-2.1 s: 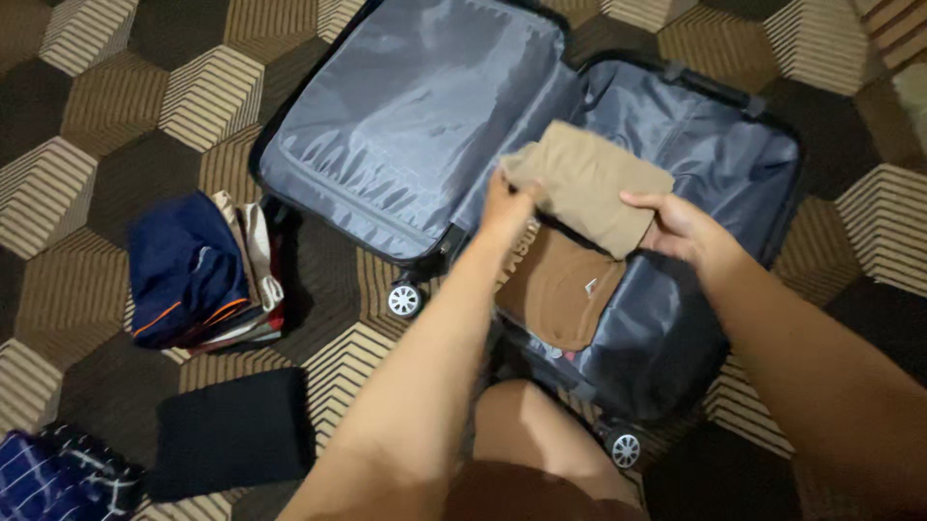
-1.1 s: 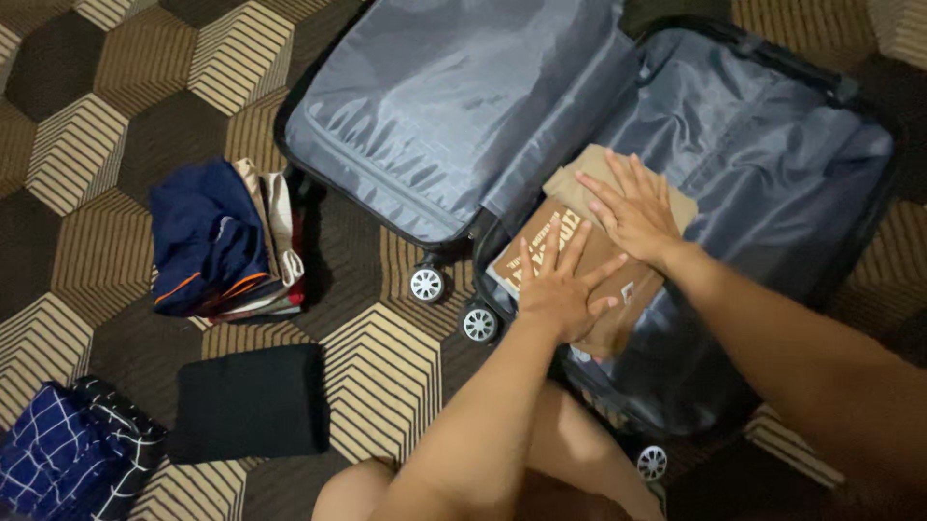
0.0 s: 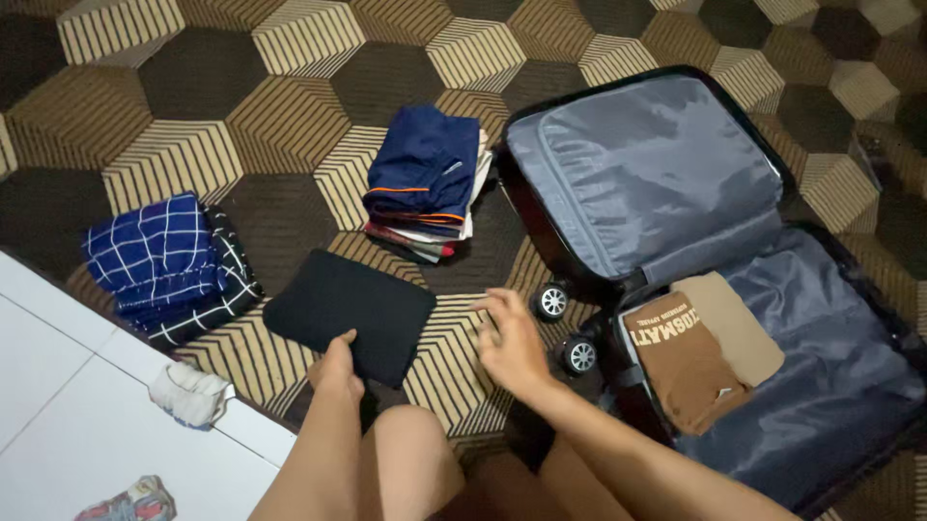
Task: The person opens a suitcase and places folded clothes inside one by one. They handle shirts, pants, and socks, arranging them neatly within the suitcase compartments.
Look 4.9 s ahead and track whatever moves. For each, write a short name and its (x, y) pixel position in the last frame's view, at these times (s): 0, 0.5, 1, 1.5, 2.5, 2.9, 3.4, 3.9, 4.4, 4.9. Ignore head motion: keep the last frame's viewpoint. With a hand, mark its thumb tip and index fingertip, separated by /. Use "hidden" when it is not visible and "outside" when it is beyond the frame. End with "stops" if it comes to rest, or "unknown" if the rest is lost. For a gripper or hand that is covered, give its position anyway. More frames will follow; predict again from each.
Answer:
plain black folded garment: (350, 314) (355, 313) (523, 332) (795, 347) (783, 330) (798, 337) (787, 342) (772, 329) stops
left hand: (354, 332)/(342, 345) (367, 313)/(369, 309) (511, 343)/(510, 305) (705, 393)/(708, 361) (715, 424)/(748, 398) (717, 426)/(751, 398) (716, 440)/(732, 410) (460, 359)/(470, 330) (272, 344)/(262, 329) (161, 287)/(189, 309)
right hand: (487, 329)/(477, 309) (434, 323)/(437, 304) (562, 327)/(536, 310) (827, 364)/(816, 339) (807, 311)/(831, 275) (739, 318)/(752, 289) (719, 338)/(721, 302) (601, 301)/(594, 293) (309, 364)/(297, 360) (256, 359)/(246, 358)

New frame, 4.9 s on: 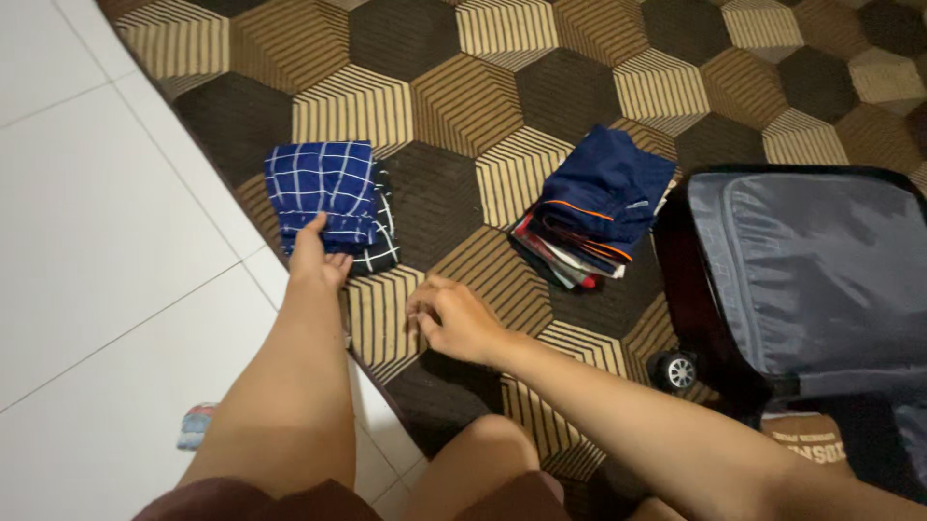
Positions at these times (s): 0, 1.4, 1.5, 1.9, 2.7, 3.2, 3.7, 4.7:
blue checked shorts: (322, 192) (764, 427) (804, 458) (915, 518) outside (924, 486) (902, 482) (902, 482)
left hand: (324, 212)/(329, 239) (769, 403)/(747, 366) (806, 431)/(784, 385) (887, 473)/(898, 417) outside (915, 474)/outside (799, 458)/(826, 422) (427, 320)/(430, 299)
right hand: (422, 318)/(412, 313) (818, 462)/(794, 435) (861, 499)/(838, 468) outside outside outside (901, 471)/outside (477, 363)/(477, 329)

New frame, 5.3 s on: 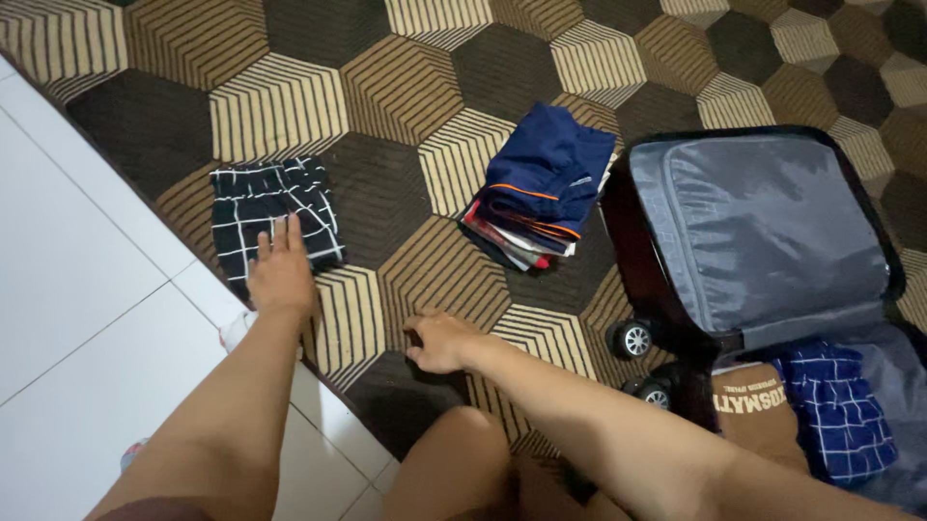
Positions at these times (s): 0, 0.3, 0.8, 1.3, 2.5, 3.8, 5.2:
black checked shorts: (275, 217) (316, 207) (546, 310) (732, 435) (925, 467) outside outside
navy shorts with orange trim: (547, 169) (547, 169) (547, 169) (547, 169) (547, 169) (547, 169) (601, 166)
left hand: (294, 256)/(291, 207) (323, 253)/(329, 226) (512, 316)/(532, 311) (699, 425)/(712, 453) (832, 406)/(831, 406) (856, 426)/(880, 400) (473, 386)/(416, 313)
right hand: (409, 353)/(406, 325) (417, 306)/(424, 314) (660, 284)/(564, 295) (731, 394)/(711, 389) (926, 495)/(920, 486) (875, 422)/(903, 408) (586, 248)/(603, 175)

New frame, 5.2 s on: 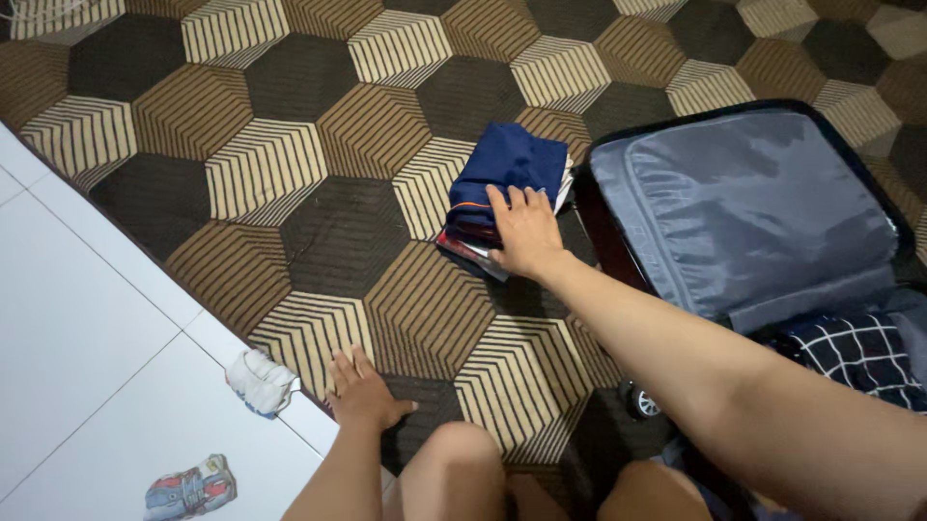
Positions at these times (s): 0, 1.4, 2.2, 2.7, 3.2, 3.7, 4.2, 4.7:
navy shorts with orange trim: (507, 174) (365, 267) (358, 277) (358, 277) (358, 277) (358, 277) (338, 274) (311, 255)
cream KIDSMATE shirt: hidden (505, 173) (522, 264) (531, 354) stops
navy folded shirt: hidden hidden (490, 191) (496, 208) (488, 206) (443, 319) (452, 359) (452, 359)
off-white folded pants: hidden hidden (555, 181) (555, 181) (555, 181) (555, 181) (555, 181) (445, 192)
left hand: (413, 407)/(351, 345) (360, 288)/(343, 277) (481, 273)/(494, 281) (477, 251)/(473, 249) (477, 235)/(473, 232) (333, 323)/(328, 354) (334, 286)/(318, 292) (315, 283)/(269, 290)
right hand: (494, 257)/(493, 186) (504, 231)/(501, 189) (543, 307)/(529, 285) (536, 333)/(528, 312) (522, 215)/(493, 244) (465, 317)/(450, 307) (476, 289)/(473, 284) (466, 258)/(462, 212)

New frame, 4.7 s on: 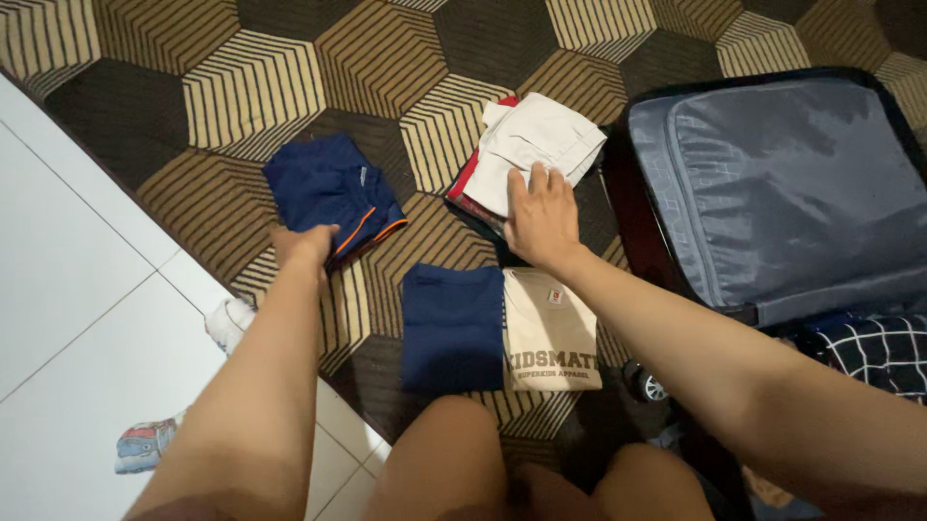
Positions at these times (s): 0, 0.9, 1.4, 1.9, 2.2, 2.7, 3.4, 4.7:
off-white folded pants: (533, 152) (561, 6) (444, 94) stops
red printed shirt: (465, 182) (541, 186) (545, 155) (499, 198) (354, 200) (216, 224) (210, 236) (210, 236)
light gray folded shirt: hidden hidden hidden (565, 168) (565, 168) (525, 178) (459, 278) (451, 311)
dark folded shorts: hidden hidden hidden (567, 133) (567, 133) (567, 133) (567, 133) (522, 175)
left hand: (334, 226)/(283, 228) (498, 234)/(491, 215) (500, 192)/(500, 189) (471, 169)/(488, 171) (330, 216)/(328, 187) (199, 253)/(147, 242) (415, 222)/(463, 251) (393, 329)/(336, 283)
right hand: (509, 222)/(515, 169) (558, 47)/outside (518, 230)/(536, 165) (529, 239)/(504, 205) (505, 256)/(496, 192) (517, 237)/(529, 220) (511, 304)/(489, 287) (532, 192)/(550, 202)

